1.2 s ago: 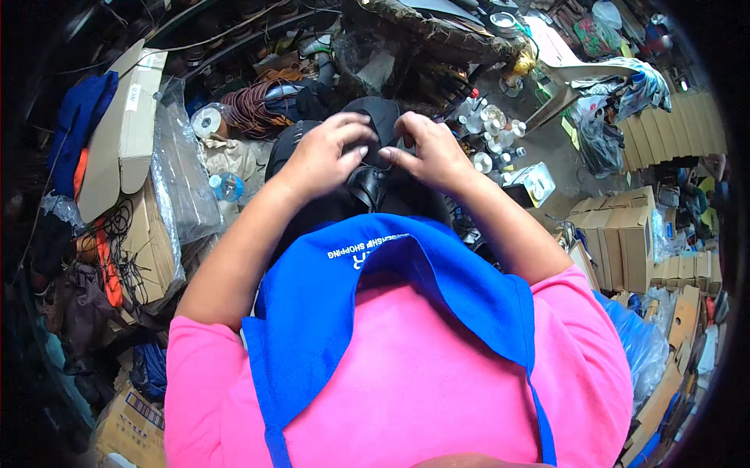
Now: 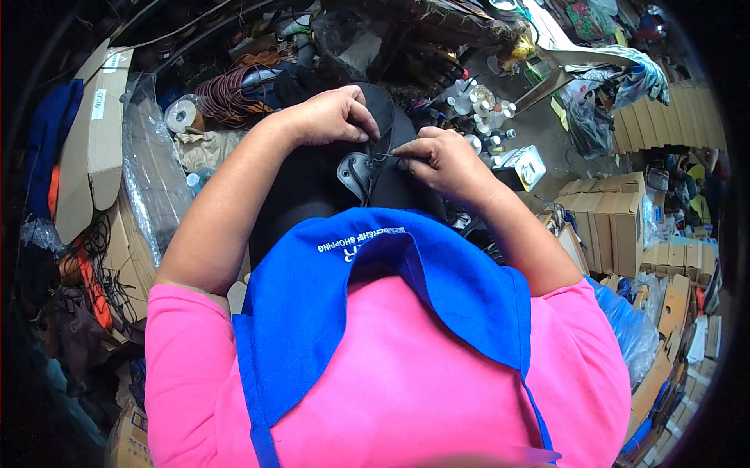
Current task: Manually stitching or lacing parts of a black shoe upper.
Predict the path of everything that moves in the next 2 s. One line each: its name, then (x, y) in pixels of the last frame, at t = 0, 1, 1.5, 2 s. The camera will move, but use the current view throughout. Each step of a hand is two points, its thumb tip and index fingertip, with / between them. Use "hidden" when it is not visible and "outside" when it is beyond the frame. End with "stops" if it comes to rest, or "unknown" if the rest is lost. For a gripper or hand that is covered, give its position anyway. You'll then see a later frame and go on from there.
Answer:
left hand: (362, 145)/(376, 137) (361, 145)/(377, 136) (355, 150)/(376, 136) (316, 148)/(331, 108)
right hand: (413, 164)/(399, 152) (404, 165)/(391, 153) (401, 157)/(387, 147) (391, 161)/(385, 150)

